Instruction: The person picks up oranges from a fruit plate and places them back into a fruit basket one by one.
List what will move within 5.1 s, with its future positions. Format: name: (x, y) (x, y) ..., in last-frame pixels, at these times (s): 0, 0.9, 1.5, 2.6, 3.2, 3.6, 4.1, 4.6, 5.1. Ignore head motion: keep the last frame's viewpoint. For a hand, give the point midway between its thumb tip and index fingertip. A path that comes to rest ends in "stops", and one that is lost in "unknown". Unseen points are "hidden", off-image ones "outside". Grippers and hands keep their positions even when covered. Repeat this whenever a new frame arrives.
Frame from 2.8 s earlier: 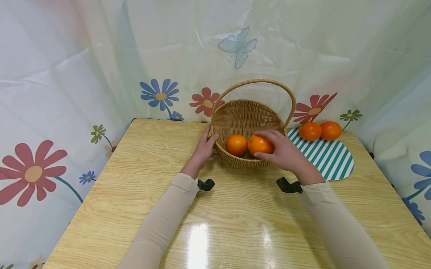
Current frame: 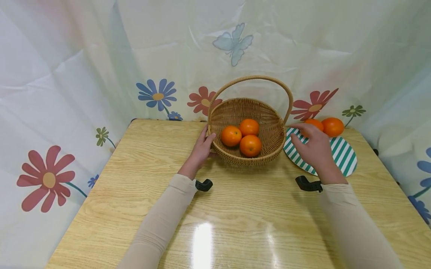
orange: (312, 127) (312, 127) (311, 126) (309, 127) (309, 129) (308, 129) (306, 127) (303, 123) (297, 122)
right hand: (301, 130) (311, 123) (313, 121) (311, 127) (313, 128) (313, 127) (313, 126) (310, 124) (305, 125)

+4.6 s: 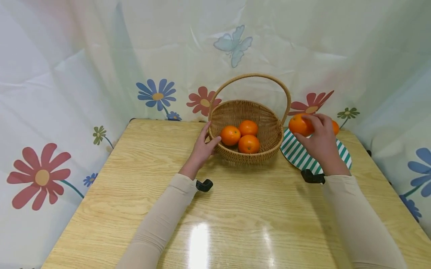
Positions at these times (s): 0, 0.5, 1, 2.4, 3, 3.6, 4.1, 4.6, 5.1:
orange: (301, 125) (295, 124) (287, 125) (266, 134) stops
right hand: (309, 126) (303, 126) (294, 127) (274, 131) (276, 132) (288, 131) (301, 126) (312, 121) (324, 120)

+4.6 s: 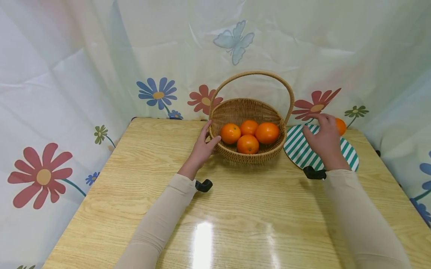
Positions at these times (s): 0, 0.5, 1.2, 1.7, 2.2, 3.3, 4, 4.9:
orange: (336, 127) (336, 127) (334, 127) (333, 127) (332, 126) (327, 125) (301, 126) (264, 123)
right hand: (318, 120) (330, 119) (340, 122) (341, 125) (341, 124) (334, 120) (308, 126) (272, 123)

